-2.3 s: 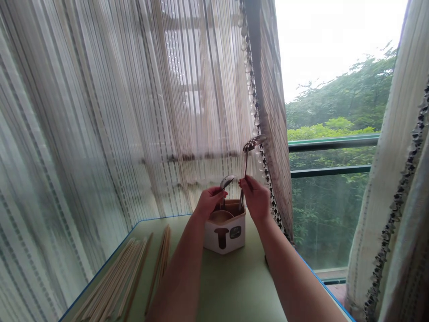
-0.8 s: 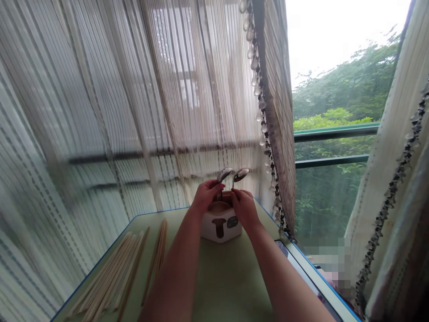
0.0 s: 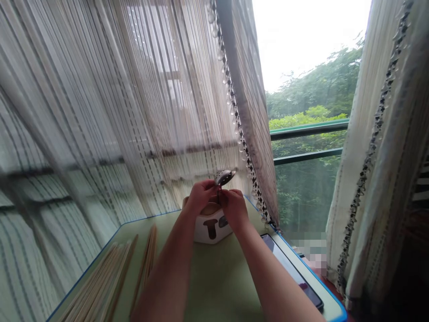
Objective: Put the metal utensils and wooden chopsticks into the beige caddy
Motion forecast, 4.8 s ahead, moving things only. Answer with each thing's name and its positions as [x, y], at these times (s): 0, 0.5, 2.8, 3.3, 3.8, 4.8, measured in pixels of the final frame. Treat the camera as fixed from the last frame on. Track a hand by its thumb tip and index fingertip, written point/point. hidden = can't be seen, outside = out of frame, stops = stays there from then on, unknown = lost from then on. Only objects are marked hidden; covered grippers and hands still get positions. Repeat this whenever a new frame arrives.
slotted metal spoon: [221, 185] [241, 189] [236, 188] stops
metal ladle: [219, 178] [238, 184] hidden hidden hidden hidden
left hand: [222, 187]/[221, 186] [237, 194]/[237, 188] [201, 185]/[198, 190] [198, 195]/[193, 204] [164, 197]/[162, 194] [155, 248]/[156, 248]
right hand: [223, 194]/[218, 194] [237, 197]/[231, 197] [240, 198]/[239, 193] [223, 210]/[223, 198] [188, 246]/[179, 232] [173, 276]/[174, 275]

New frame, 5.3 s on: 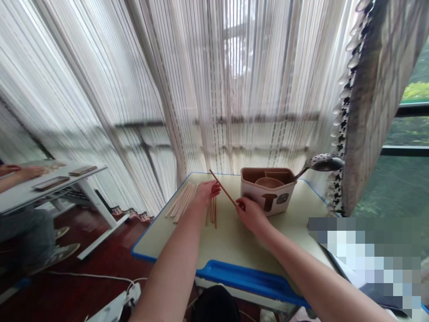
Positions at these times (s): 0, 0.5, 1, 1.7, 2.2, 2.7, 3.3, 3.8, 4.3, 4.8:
wooden chopstick: [226, 192] [227, 186] [268, 165] [302, 155] [280, 134] [290, 123] [293, 130] [288, 137] [278, 145] [278, 153]
left hand: [216, 181]/[219, 184] [226, 177]/[224, 175] [252, 147]/[250, 142] [290, 137]/[283, 136] [272, 132]/[270, 131] [285, 132]/[281, 124] [289, 132]/[288, 128] [282, 134]/[277, 126] [272, 138]/[268, 136] [273, 140]/[269, 139]
right hand: [239, 207]/[236, 203] [234, 204]/[230, 202] [251, 195]/[249, 196] [276, 180]/[267, 179] [274, 167]/[275, 174] [282, 158]/[283, 165] [276, 152]/[275, 158] [272, 154]/[271, 159] [268, 156]/[265, 157] [267, 160]/[266, 162]

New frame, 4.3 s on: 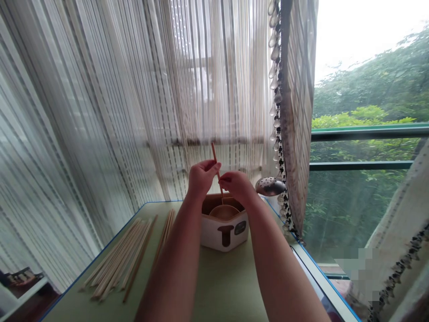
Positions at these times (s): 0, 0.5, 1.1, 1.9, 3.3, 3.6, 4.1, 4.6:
wooden chopstick: [219, 176] [221, 184] [222, 188] [219, 195] stops
wooden chopstick: hidden hidden hidden hidden [176, 241] [174, 229] [172, 242] [185, 220]
left hand: [221, 165]/[218, 161] [222, 167]/[220, 165] [224, 170]/[221, 168] [212, 163]/[208, 163] [159, 214]/[161, 214] [155, 215]/[154, 217] [154, 212]/[155, 211] [160, 189]/[162, 186]
right hand: [221, 182]/[218, 183] [221, 186]/[221, 188] [223, 188]/[221, 190] [225, 194]/[226, 189] [180, 249]/[180, 246] [178, 232]/[178, 235] [168, 240]/[169, 244] [188, 223]/[192, 230]

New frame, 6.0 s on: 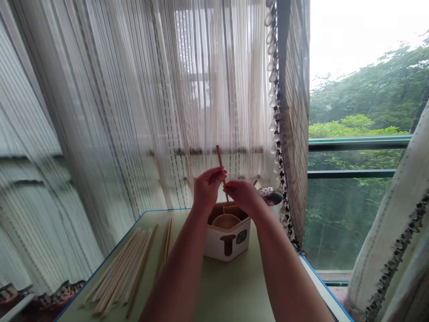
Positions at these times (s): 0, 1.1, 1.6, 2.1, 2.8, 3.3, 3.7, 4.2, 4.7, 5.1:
wooden chopstick: [225, 183] [223, 193] [223, 196] [242, 193] stops
wooden chopstick: hidden hidden hidden hidden hidden [165, 257] [165, 257] [168, 247] [173, 237] [172, 231]
left hand: [226, 173]/[224, 167] [227, 182]/[226, 178] [226, 181]/[225, 177] [235, 190]/[235, 187] [242, 200]/[241, 196] [151, 220]/[153, 214] [158, 221]/[159, 214] [157, 221]/[158, 212] [164, 220]/[164, 220] [168, 214]/[168, 215]
right hand: [225, 189]/[224, 191] [226, 196]/[225, 197] [225, 195]/[224, 196] [245, 202]/[243, 202] [250, 188]/[249, 194] unknown

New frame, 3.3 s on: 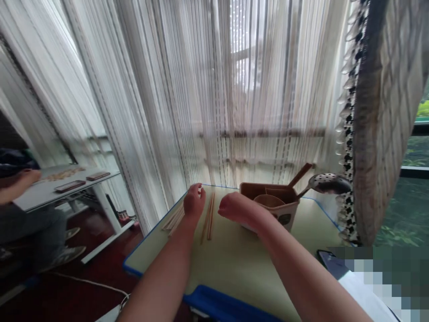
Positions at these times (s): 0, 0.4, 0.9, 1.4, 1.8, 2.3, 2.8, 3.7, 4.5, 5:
wooden chopstick: [212, 217] [212, 217] [214, 210] [217, 204] [217, 199] [232, 199] [235, 196] [247, 200] [271, 148] [279, 159]
left hand: [202, 186]/[203, 183] [206, 189]/[207, 185] [205, 190]/[206, 183] [210, 190]/[210, 191] [214, 186]/[214, 187] [230, 193]/[231, 191] [233, 202]/[235, 197] [245, 199]/[244, 193] [280, 139]/[277, 133] [278, 148]/[274, 145]

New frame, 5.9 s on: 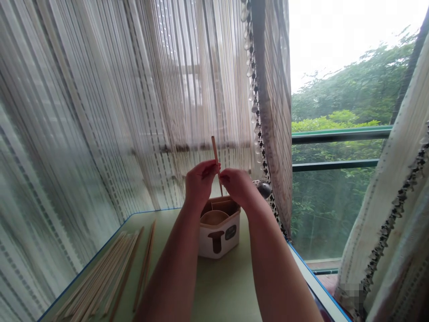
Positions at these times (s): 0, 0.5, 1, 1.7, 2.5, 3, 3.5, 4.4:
wooden chopstick: [219, 173] [217, 173] [219, 172] [215, 186] [215, 194] [225, 190] [232, 189] [229, 193]
left hand: [218, 167]/[218, 161] [216, 166]/[216, 160] [219, 167]/[219, 161] [216, 172]/[215, 169] [218, 180]/[219, 177] [229, 182]/[231, 179] [231, 193]/[236, 189] [230, 195]/[232, 192]
right hand: [221, 177]/[218, 181] [221, 178]/[219, 183] [223, 178]/[221, 183] [218, 188]/[218, 190] [227, 193]/[223, 197] [244, 169]/[236, 166] [242, 168]/[236, 165] [233, 168]/[228, 169]

